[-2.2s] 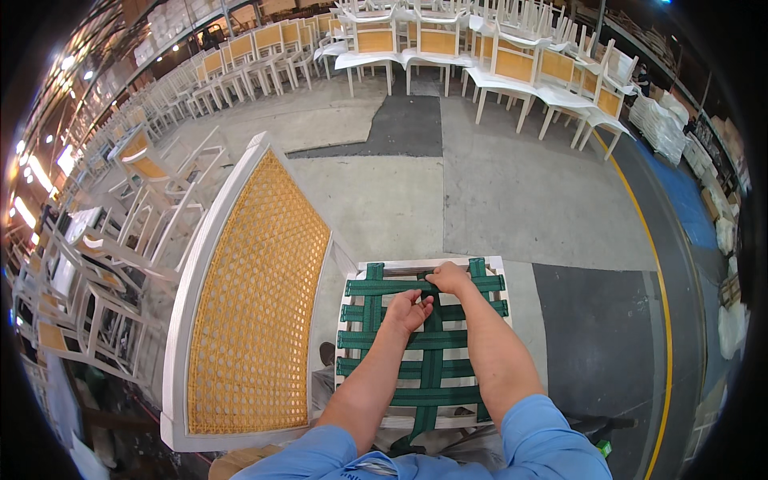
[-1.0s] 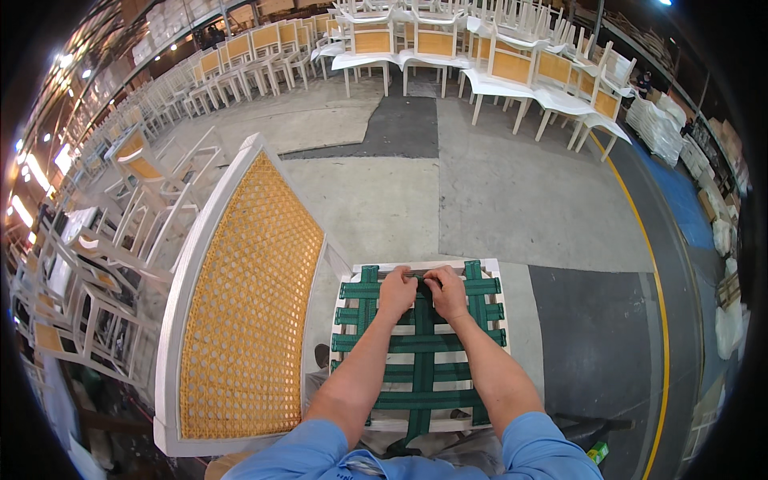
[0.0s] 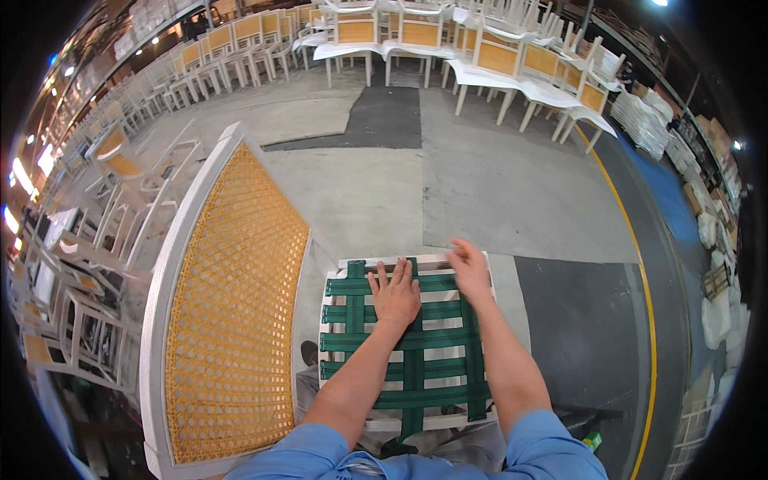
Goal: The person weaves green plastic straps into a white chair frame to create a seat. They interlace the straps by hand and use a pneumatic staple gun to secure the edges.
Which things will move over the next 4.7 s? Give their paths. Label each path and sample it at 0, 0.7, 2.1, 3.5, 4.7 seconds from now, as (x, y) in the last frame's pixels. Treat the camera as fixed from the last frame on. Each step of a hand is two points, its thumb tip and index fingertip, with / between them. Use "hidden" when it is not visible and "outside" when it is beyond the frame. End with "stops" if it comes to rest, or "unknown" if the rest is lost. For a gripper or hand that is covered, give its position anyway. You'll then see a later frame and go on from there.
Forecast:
green webbing strap: (413, 348) (409, 358) (419, 357) (412, 366) (408, 401)
yellow pneumatic staple gun: hidden (551, 450) (434, 272) (426, 275) (572, 463)
left hand: (414, 281)/(404, 259) (410, 280)/(400, 258) (414, 281)/(408, 258) (413, 410)/(420, 402) (406, 405)/(409, 409)
right hand: (448, 257)/(451, 245) (533, 456)/(540, 458) (414, 248)/(419, 259) (408, 255)/(413, 263) (573, 446)/(568, 448)

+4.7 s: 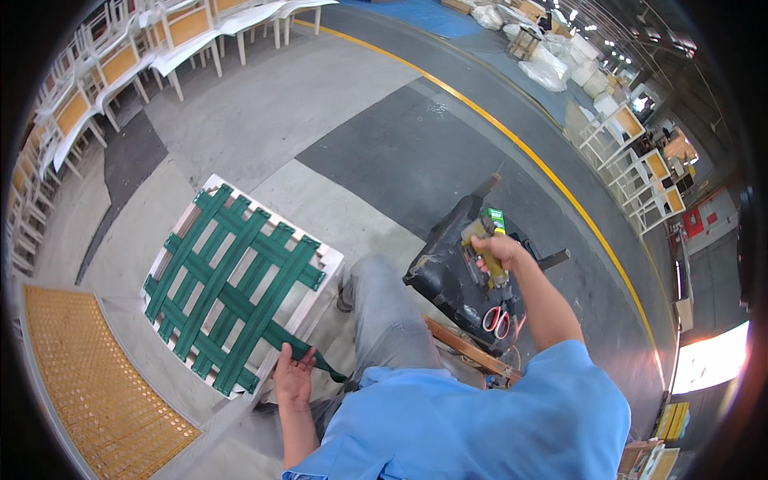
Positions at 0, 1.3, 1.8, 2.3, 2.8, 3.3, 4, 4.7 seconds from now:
green webbing strap: (283, 340) (289, 338) (289, 331) (282, 327) (292, 336) (317, 365) (294, 344) (287, 333)
yellow pneumatic staple gun: (484, 250) (464, 266) (464, 266) (464, 266) (464, 266) (464, 266) (464, 266) (472, 264)
left hand: (283, 344)/(295, 344) (295, 352)/(273, 335) (302, 334)/(280, 305) (300, 330)/(280, 301) (295, 357)/(309, 356) (280, 354)/(290, 345) (283, 329)/(285, 326) (270, 314)/(278, 314)
right hand: (465, 237)/(465, 242) (314, 345)/(316, 341) (311, 321)/(316, 320) (288, 308)/(278, 321) (285, 304)/(276, 310) (295, 307)/(287, 312) (307, 316)/(299, 326) (466, 269)/(477, 257)

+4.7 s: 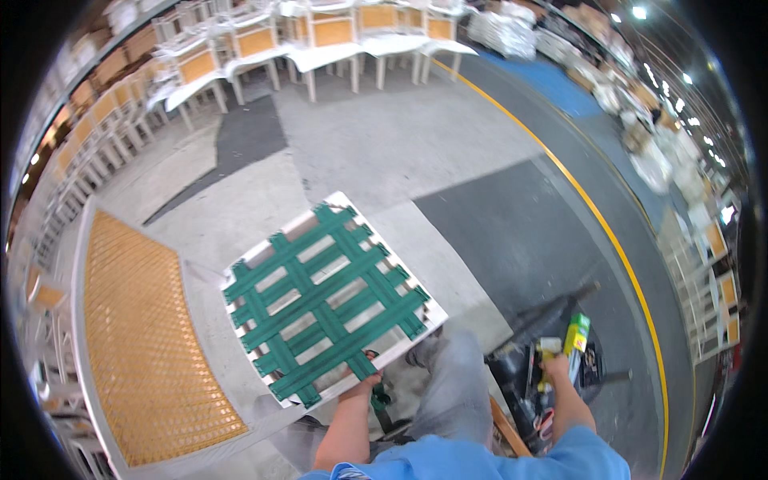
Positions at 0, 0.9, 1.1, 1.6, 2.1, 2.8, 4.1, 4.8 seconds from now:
green webbing strap: (361, 366) (387, 354) (383, 355) (383, 355) (385, 354) (350, 369) (349, 374) (341, 373)
yellow pneumatic staple gun: (547, 360) (415, 375) (410, 372) (409, 379) (423, 378) (410, 371) (542, 347) (539, 364)
left hand: (352, 343)/(361, 346) (394, 353)/(385, 342) (384, 350)/(380, 343) (376, 345)/(376, 343) (387, 371)/(394, 376) (340, 343)/(352, 342) (354, 381)/(340, 367) (350, 376)/(343, 371)
right hand: (541, 363)/(554, 355) (396, 390)/(400, 363) (393, 386)/(396, 359) (388, 393)/(389, 360) (407, 389)/(412, 353) (394, 380)/(400, 370) (527, 347)/(529, 339) (550, 368)/(549, 372)

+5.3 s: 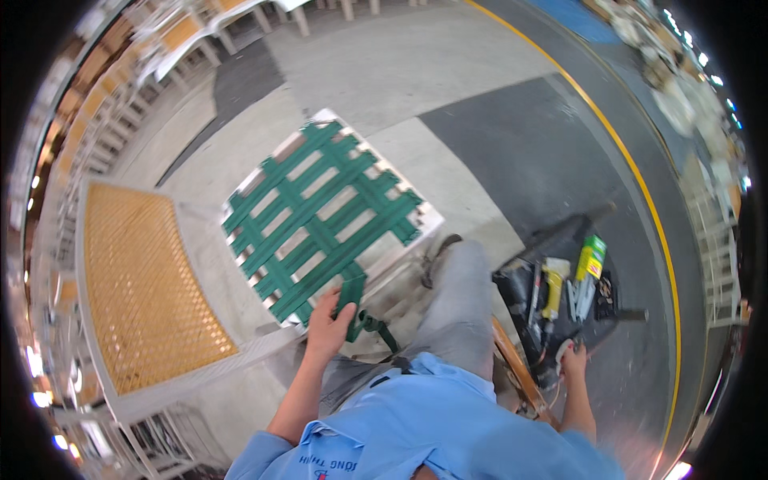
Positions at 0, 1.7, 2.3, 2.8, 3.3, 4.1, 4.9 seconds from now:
green webbing strap: (350, 294) (360, 304) (352, 324) (332, 312) (337, 297) (324, 292) (323, 286)
red-handled scissors: (568, 352) (538, 295) (553, 345) hidden hidden hidden hidden
left hand: (349, 305)/(346, 292) (349, 315)/(345, 313) (343, 333)/(343, 331) (307, 294)/(315, 287) (309, 272)/(318, 265) (276, 244)/(280, 239) (252, 227)/(257, 214)
right hand: (558, 348)/(572, 339) (521, 301)/(537, 287) (559, 334)/(571, 325) (502, 238)/(503, 224) (305, 260)/(304, 255) (279, 222)/(281, 217) (274, 214)/(277, 208)

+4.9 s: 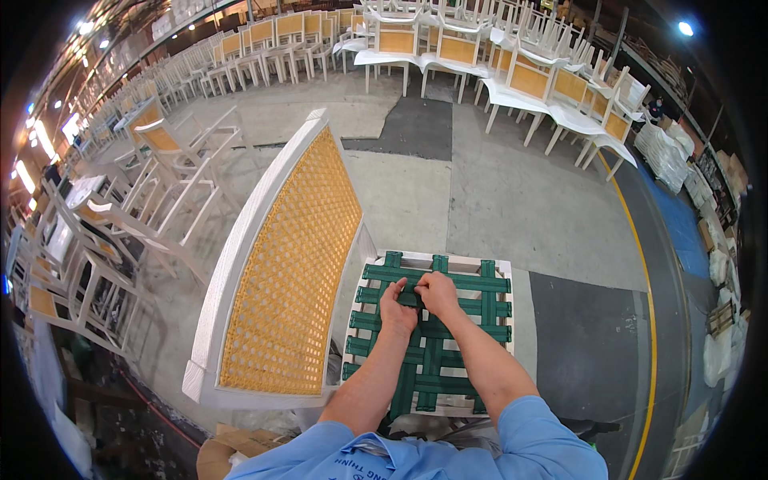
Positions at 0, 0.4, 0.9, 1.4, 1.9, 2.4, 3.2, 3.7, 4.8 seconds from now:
green webbing strap: (408, 366) (407, 351) (406, 344) (411, 340) (409, 345) (411, 353) (414, 362) (398, 354) (424, 353)
yellow pneumatic staple gun: (556, 466) (556, 466) (556, 466) (556, 466) (556, 466) (556, 466) (556, 466) (549, 465) (437, 263)
left hand: (394, 281)/(405, 276) (395, 286)/(399, 263) (417, 266)/(417, 271) (413, 257)/(415, 264) (417, 271)/(416, 264) (422, 280)/(418, 262) (432, 271)/(427, 253) (427, 271)/(423, 253) (426, 271)/(427, 256)
right hand: (417, 287)/(422, 284) (420, 268)/(420, 276) (426, 265)/(421, 268) (427, 266)/(430, 260) (427, 269)/(428, 265) (422, 257)/(423, 256) (577, 444)/(576, 444) (534, 466)/(544, 468) (433, 242)/(435, 251)

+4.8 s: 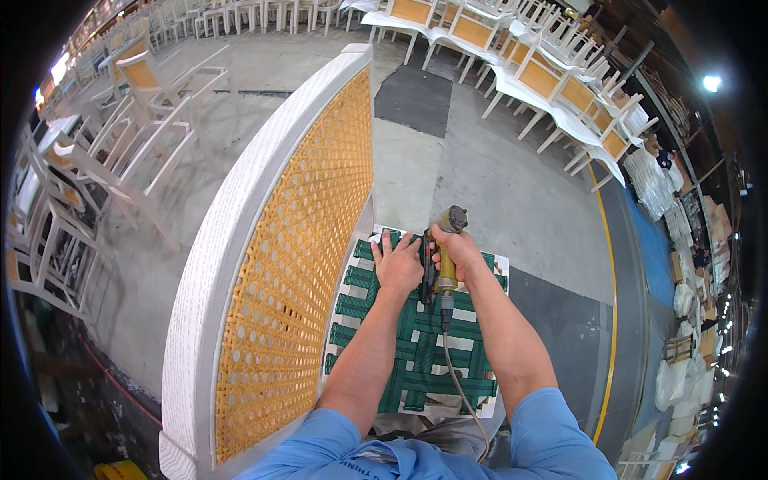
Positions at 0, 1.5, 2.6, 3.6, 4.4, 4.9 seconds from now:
green webbing strap: (402, 342) (383, 345) stops
yellow pneumatic staple gun: (444, 254) (467, 303) (535, 436) (521, 432) (515, 427) (510, 426)
strip of metal staples: hidden hidden (516, 477) outside (520, 426) (506, 415)
left hand: (415, 255)/(418, 238) (374, 418)/(385, 418) (511, 455)/(522, 419) (501, 448)/(512, 415) (504, 451)/(513, 417) (497, 459)/(509, 417)
right hand: (432, 225)/(432, 236) (480, 267)/(461, 273) outside/(510, 479) outside (524, 446)/(525, 444) (520, 429)/(511, 426)

